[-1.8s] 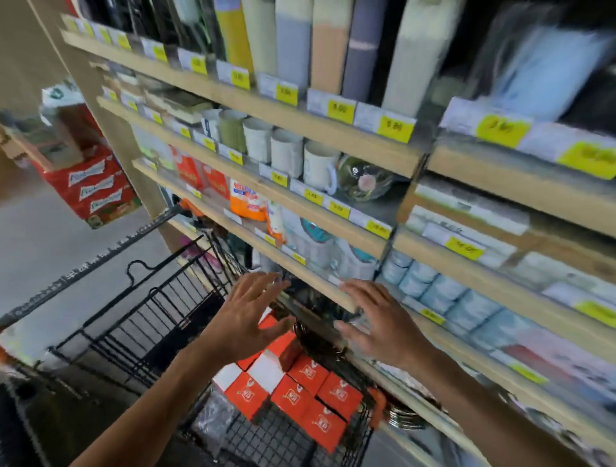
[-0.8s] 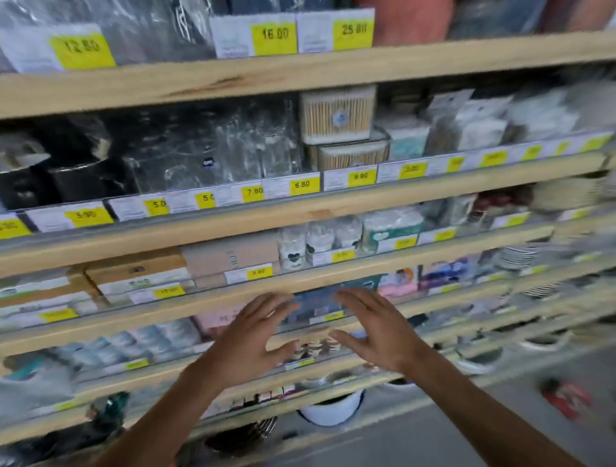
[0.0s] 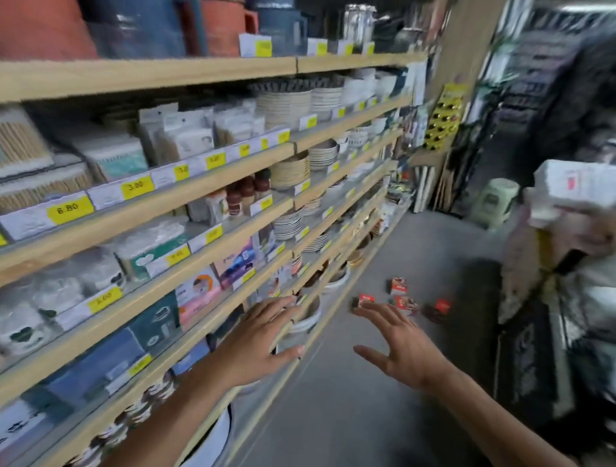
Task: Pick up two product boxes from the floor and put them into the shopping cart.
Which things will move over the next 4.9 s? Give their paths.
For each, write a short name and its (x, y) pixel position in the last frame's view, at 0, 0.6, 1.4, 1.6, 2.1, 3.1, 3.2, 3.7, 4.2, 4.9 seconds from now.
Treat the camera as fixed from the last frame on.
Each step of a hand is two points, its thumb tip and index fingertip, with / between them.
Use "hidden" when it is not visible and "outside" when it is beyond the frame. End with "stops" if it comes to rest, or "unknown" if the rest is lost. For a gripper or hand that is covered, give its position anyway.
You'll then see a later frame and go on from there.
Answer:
red snack box with steak picture: (405, 304) (405, 304) (405, 304) (405, 304) (405, 304) (405, 304) (405, 304) (405, 304) (405, 307) (396, 293)
left hand: (300, 346)/(298, 306) (471, 280)/(463, 256) (462, 208)/(459, 196) (463, 198)/(461, 187) (454, 184)/(449, 174) (405, 248)/(397, 248) (403, 257)/(395, 256) (392, 290)/(385, 288) (386, 301)/(379, 297) (379, 307)/(357, 301)
right hand: (353, 345)/(352, 306) (506, 291)/(502, 267) (493, 215)/(493, 204) (489, 207)/(489, 194) (470, 188)/(465, 177) (427, 255)/(423, 250) (423, 264)/(419, 258) (413, 299)/(410, 289) (413, 315)/(406, 301) (400, 295)/(398, 288)

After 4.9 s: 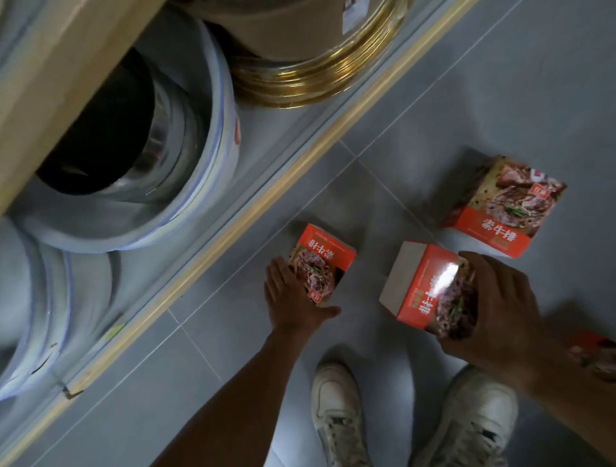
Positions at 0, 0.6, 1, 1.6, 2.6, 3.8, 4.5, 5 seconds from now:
red snack box with steak picture: (321, 263) (333, 254) hidden hidden hidden hidden hidden hidden
red snack box with steak picture: (431, 289) (505, 322) hidden hidden hidden hidden hidden hidden
left hand: (342, 304)/(275, 257) (340, 339)/(280, 251) unknown
right hand: (435, 337)/(463, 260) (513, 431)/(591, 274) unknown

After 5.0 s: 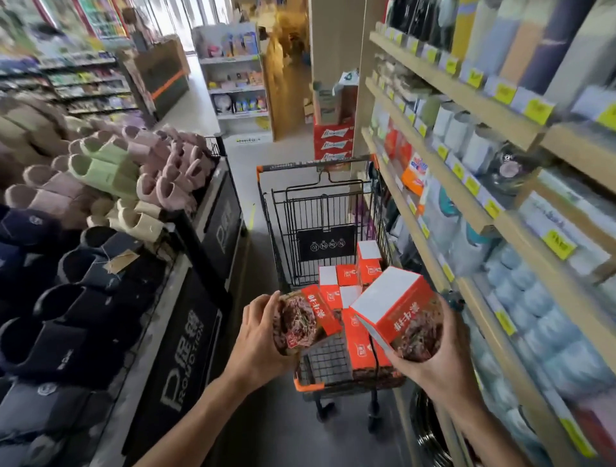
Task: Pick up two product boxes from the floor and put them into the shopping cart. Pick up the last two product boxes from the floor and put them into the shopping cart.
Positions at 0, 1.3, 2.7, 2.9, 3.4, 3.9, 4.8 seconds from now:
red snack box with steak picture: (304, 320) (321, 300) (331, 302) stops
red snack box with steak picture: (400, 313) (374, 266) (362, 279) (351, 268) (335, 266) (334, 258) (342, 257)
left hand: (305, 359)/(275, 292) (336, 313)/(344, 285) (335, 251)/(338, 254) (348, 254)/(341, 243) (325, 253)/(322, 249) (310, 252)/(309, 250) (307, 254)/(305, 245)
right hand: (387, 360)/(434, 297) (359, 276)/(389, 250) (352, 283)/(376, 257) (346, 277)/(364, 249) (337, 276)/(359, 241) (330, 267)/(341, 237) (342, 273)/(340, 237)

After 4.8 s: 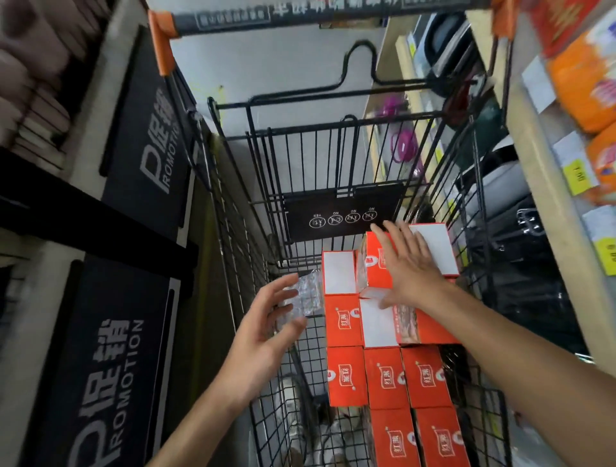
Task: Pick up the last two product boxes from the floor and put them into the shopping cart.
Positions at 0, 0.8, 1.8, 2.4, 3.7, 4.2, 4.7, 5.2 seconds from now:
red snack box with steak picture: (377, 264) outside hidden hidden hidden hidden hidden hidden

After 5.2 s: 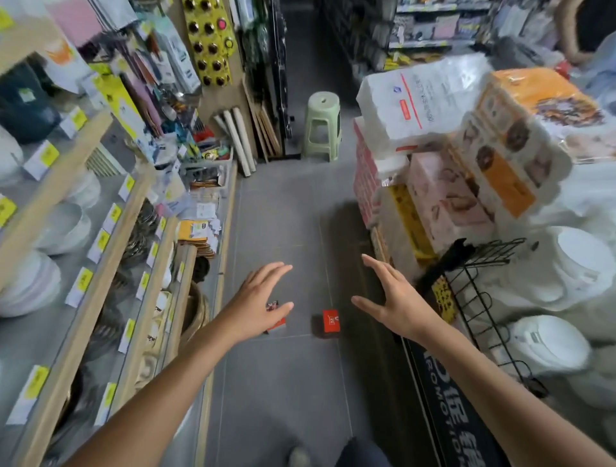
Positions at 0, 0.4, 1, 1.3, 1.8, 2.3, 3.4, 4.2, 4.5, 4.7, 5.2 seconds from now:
red snack box with steak picture: (275, 317) (275, 317) (275, 317) (275, 317) (275, 317) (275, 317) (278, 315) (288, 227) (304, 179) (311, 159) (320, 125)
red snack box with steak picture: (331, 322) (331, 322) (331, 322) (331, 322) (329, 320) (324, 312) (315, 306) (335, 233) (354, 189) (368, 167) (389, 146)
left hand: (291, 302)/(290, 265) (308, 260)/(304, 238) (300, 281)/(298, 268) (296, 298)/(296, 283) (291, 311)/(292, 300) (275, 317)/(272, 310) (284, 311)/(267, 305) (295, 236)/(278, 218) (312, 189)/(291, 169) (314, 173)/(296, 147) (324, 146)/(311, 105)
right hand: (353, 298)/(364, 253) (346, 260)/(357, 234) (325, 290)/(337, 274) (321, 309)/(335, 296) (317, 322)/(337, 317) (316, 314)/(331, 311) (310, 312)/(321, 299) (331, 243)/(344, 227) (349, 196)/(366, 186) (362, 175)/(383, 160) (379, 156)/(414, 138)

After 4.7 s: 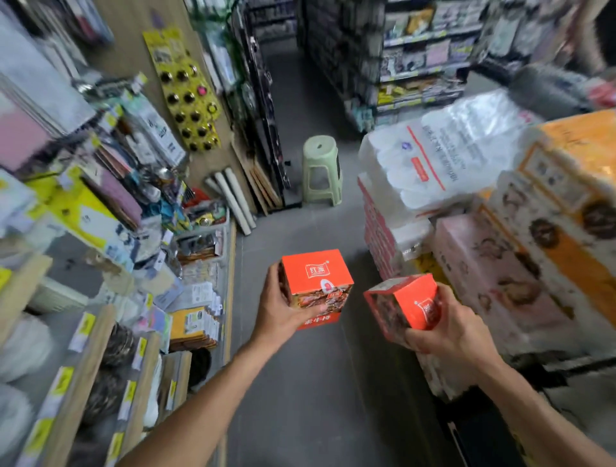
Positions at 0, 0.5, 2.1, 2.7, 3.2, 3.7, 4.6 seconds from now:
red snack box with steak picture: (404, 307) (450, 323) hidden hidden hidden hidden hidden
left hand: (324, 313)/(293, 273) (336, 313)/(307, 248) unknown
right hand: (401, 335)/(424, 289) (443, 363)/(494, 306) unknown

